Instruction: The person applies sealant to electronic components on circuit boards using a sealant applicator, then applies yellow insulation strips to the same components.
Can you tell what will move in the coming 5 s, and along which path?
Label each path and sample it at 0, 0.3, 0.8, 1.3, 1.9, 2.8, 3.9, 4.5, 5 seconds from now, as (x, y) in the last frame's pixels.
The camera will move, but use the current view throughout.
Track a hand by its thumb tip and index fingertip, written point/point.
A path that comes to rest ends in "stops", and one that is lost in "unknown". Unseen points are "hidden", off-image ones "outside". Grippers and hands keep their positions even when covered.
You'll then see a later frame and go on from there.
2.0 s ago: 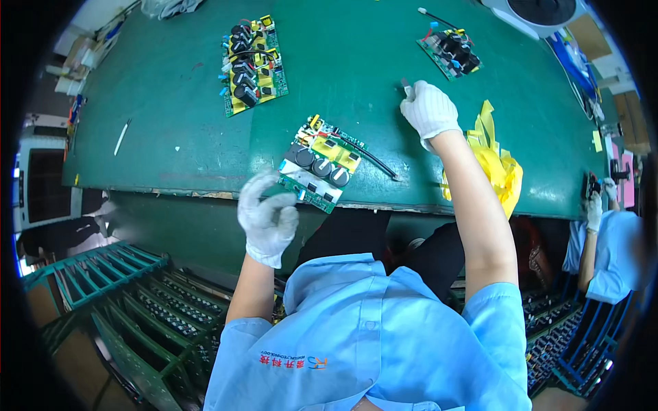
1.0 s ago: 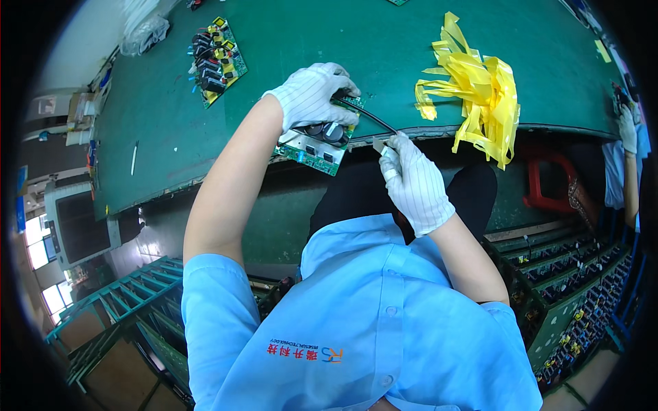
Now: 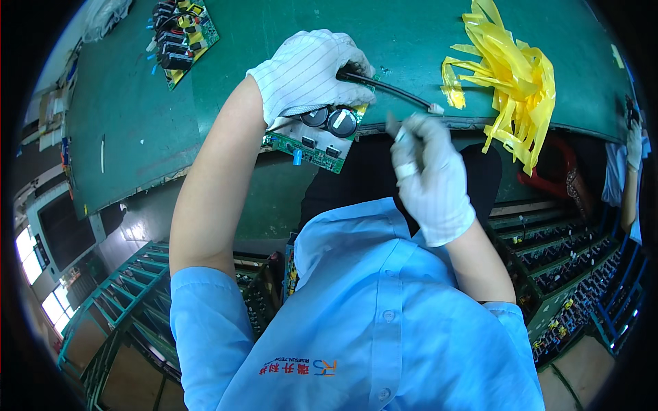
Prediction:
small metal blade: (393, 125) (371, 128) (391, 104) (368, 128) (369, 128) (370, 122) (371, 127) hidden hidden
yellow tape strip: (358, 110) (358, 110) (358, 110) (358, 110) (358, 110) (358, 110) (358, 110) (358, 110) (343, 96)
left hand: (365, 96)/(357, 70) (369, 78)/(348, 69) (348, 38)/(333, 37) (375, 78)/(343, 49) (377, 79)/(344, 51) (376, 77)/(345, 48) (371, 71)/(345, 51) (361, 59)/(349, 47) (353, 55)/(353, 50)
right hand: (397, 146)/(407, 123) (380, 145)/(384, 133) (400, 122)/(406, 98) (377, 144)/(379, 128) (378, 145)/(381, 133) (379, 134)/(385, 108) (379, 142)/(384, 108) (388, 133)/(369, 101) (382, 135)/(362, 99)

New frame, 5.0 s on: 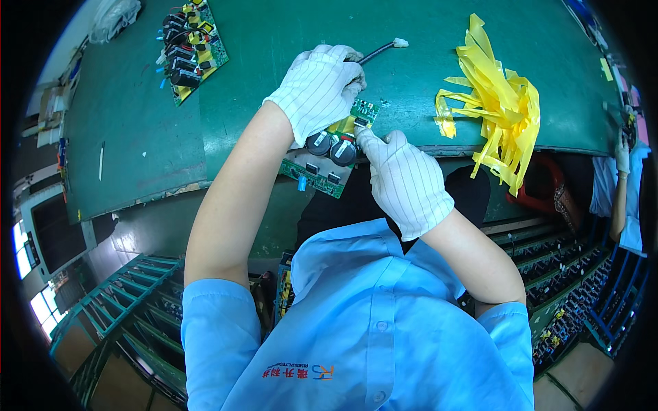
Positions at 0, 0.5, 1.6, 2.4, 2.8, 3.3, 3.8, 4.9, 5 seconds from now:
green circuit board with capacitors and cable: (329, 148) (324, 144) (334, 144) (327, 136) (326, 145) (319, 144) (316, 137) (319, 143) (318, 144)
small metal blade: hidden hidden hidden hidden hidden (535, 200) (369, 136) (343, 143) (343, 144)
yellow tape strip: (344, 126) (329, 121) (326, 123) (566, 101) (521, 111) hidden hidden hidden hidden
left hand: (353, 86)/(353, 81) (320, 86)/(330, 72) (293, 104)/(306, 73) (274, 115)/(269, 83) (312, 158)/(334, 132) (295, 163)/(312, 135) (262, 136)/(295, 116) (287, 138)/(310, 124) (285, 137)/(311, 123)
right hand: (378, 163)/(361, 129) (371, 161)/(354, 131) (371, 171)/(350, 143) (565, 160)/(570, 132) (524, 160)/(523, 129) (531, 214)/(560, 177) (382, 157)/(383, 134) (357, 156)/(355, 141) (357, 156)/(354, 142)

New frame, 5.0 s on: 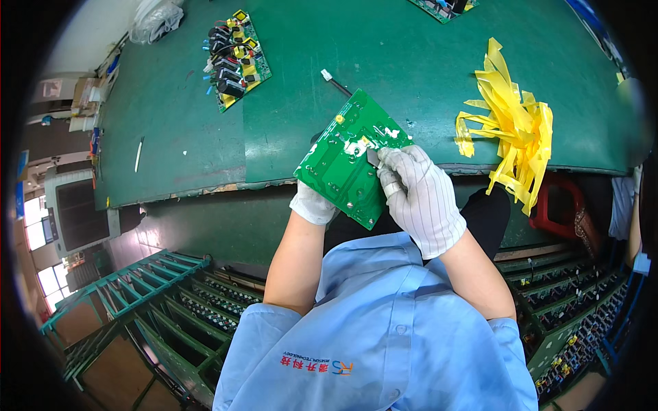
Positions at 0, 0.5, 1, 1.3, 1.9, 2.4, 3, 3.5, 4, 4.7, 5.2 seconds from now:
green circuit board with capacitors and cable: (351, 157) (350, 156) (352, 157) (350, 157) (355, 160) (356, 164) (357, 167) (353, 166) (353, 165) (358, 162) (549, 42)
small metal blade: (372, 157) (372, 153) (373, 158) (371, 155) (389, 160) (405, 165) (362, 143) (361, 138) hidden hidden hidden
small yellow tape piece: (365, 140) (365, 140) (365, 140) (365, 141) (458, 133) hidden hidden hidden hidden hidden hidden
small yellow tape piece: (339, 119) (339, 119) (339, 119) (339, 119) (339, 119) (339, 119) (339, 119) (339, 119) (349, 123) (469, 145) hidden
left hand: (322, 149)/(345, 138) (327, 153)/(351, 135) (332, 153)/(353, 136) (342, 153)/(353, 136) (314, 153)/(341, 134) (329, 165)/(350, 143) (348, 158)/(360, 144) (334, 154)/(355, 140) (340, 158)/(361, 139) (320, 153)/(345, 139) (492, 53)/(510, 19)
right hand: (384, 169)/(382, 156) (382, 166)/(380, 154) (384, 170)/(382, 158) (380, 169)/(373, 147) (452, 161)/(453, 136) (413, 181)/(415, 157) (377, 156)/(375, 140) (374, 151)/(365, 131) (379, 146)/(357, 123) (469, 177)/(471, 148) (456, 246)/(463, 214)

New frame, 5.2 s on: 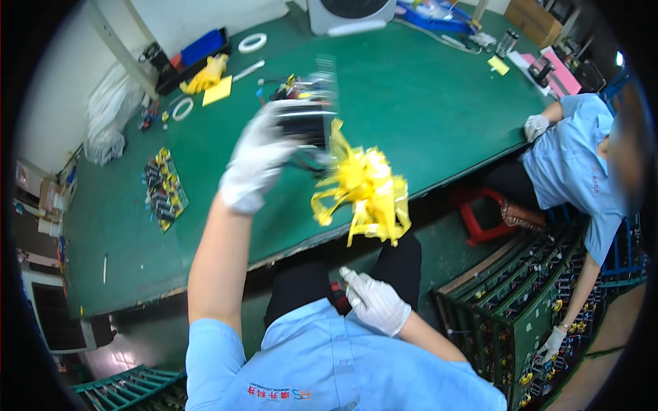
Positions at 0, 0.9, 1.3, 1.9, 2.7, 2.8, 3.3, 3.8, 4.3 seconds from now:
green circuit board with capacitors and cable: (314, 121) (430, 133) (430, 133) (430, 133) (430, 133) (430, 133) hidden hidden hidden
green circuit board with capacitors and cable: (296, 90) (296, 96) (288, 122) (265, 240) stops
left hand: (297, 149)/(307, 112) (306, 108)/(296, 90) (300, 135)/(289, 113) (272, 205)/(269, 194) (275, 195)/(278, 186) stops
right hand: (354, 294)/(348, 268) (417, 286)/(417, 271) (383, 288)/(381, 273) (301, 257)/(301, 247) (300, 260)/(300, 251) stops

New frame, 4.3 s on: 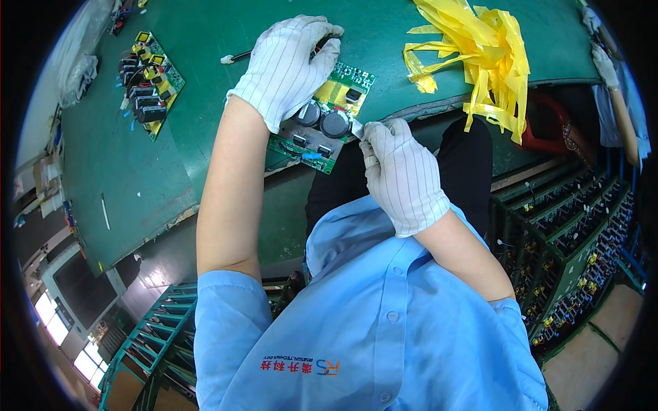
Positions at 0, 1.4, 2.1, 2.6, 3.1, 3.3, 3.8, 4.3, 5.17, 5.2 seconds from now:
right hand: (366, 146)/(368, 136) (371, 145)/(373, 135) (372, 144)/(375, 133) (372, 145)/(374, 136) (371, 144)/(373, 135) (370, 145)/(373, 138) (373, 142)/(376, 134) (375, 141)/(376, 132) (381, 142)/(368, 107) (382, 142)/(368, 105)

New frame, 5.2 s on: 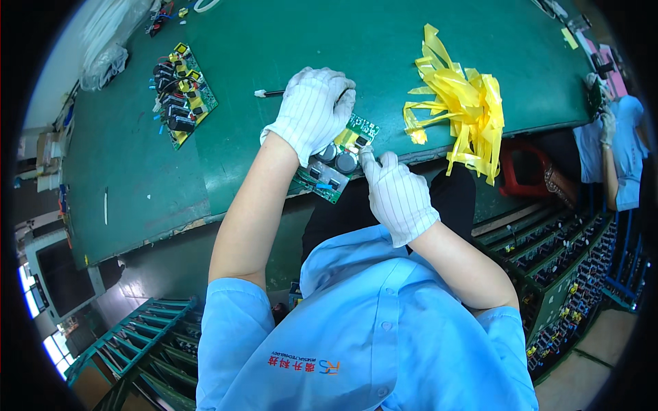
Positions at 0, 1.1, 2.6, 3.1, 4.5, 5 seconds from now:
green circuit board with capacitors and cable: (335, 154) (332, 154) (336, 148) (338, 147) (336, 139) (328, 140)
yellow tape strip: (349, 139) (345, 140) (338, 131) (338, 129) (514, 68) (500, 95)
left hand: (346, 93)/(346, 86) (338, 96)/(340, 88) (313, 127)/(308, 91) (313, 128)/(307, 90) (313, 130)/(298, 95) (308, 131)/(298, 98)
right hand: (379, 182)/(370, 150) (379, 177)/(364, 145) (372, 174)/(357, 147) (367, 174)/(359, 156) (525, 136)/(518, 109) (494, 134)/(494, 115)

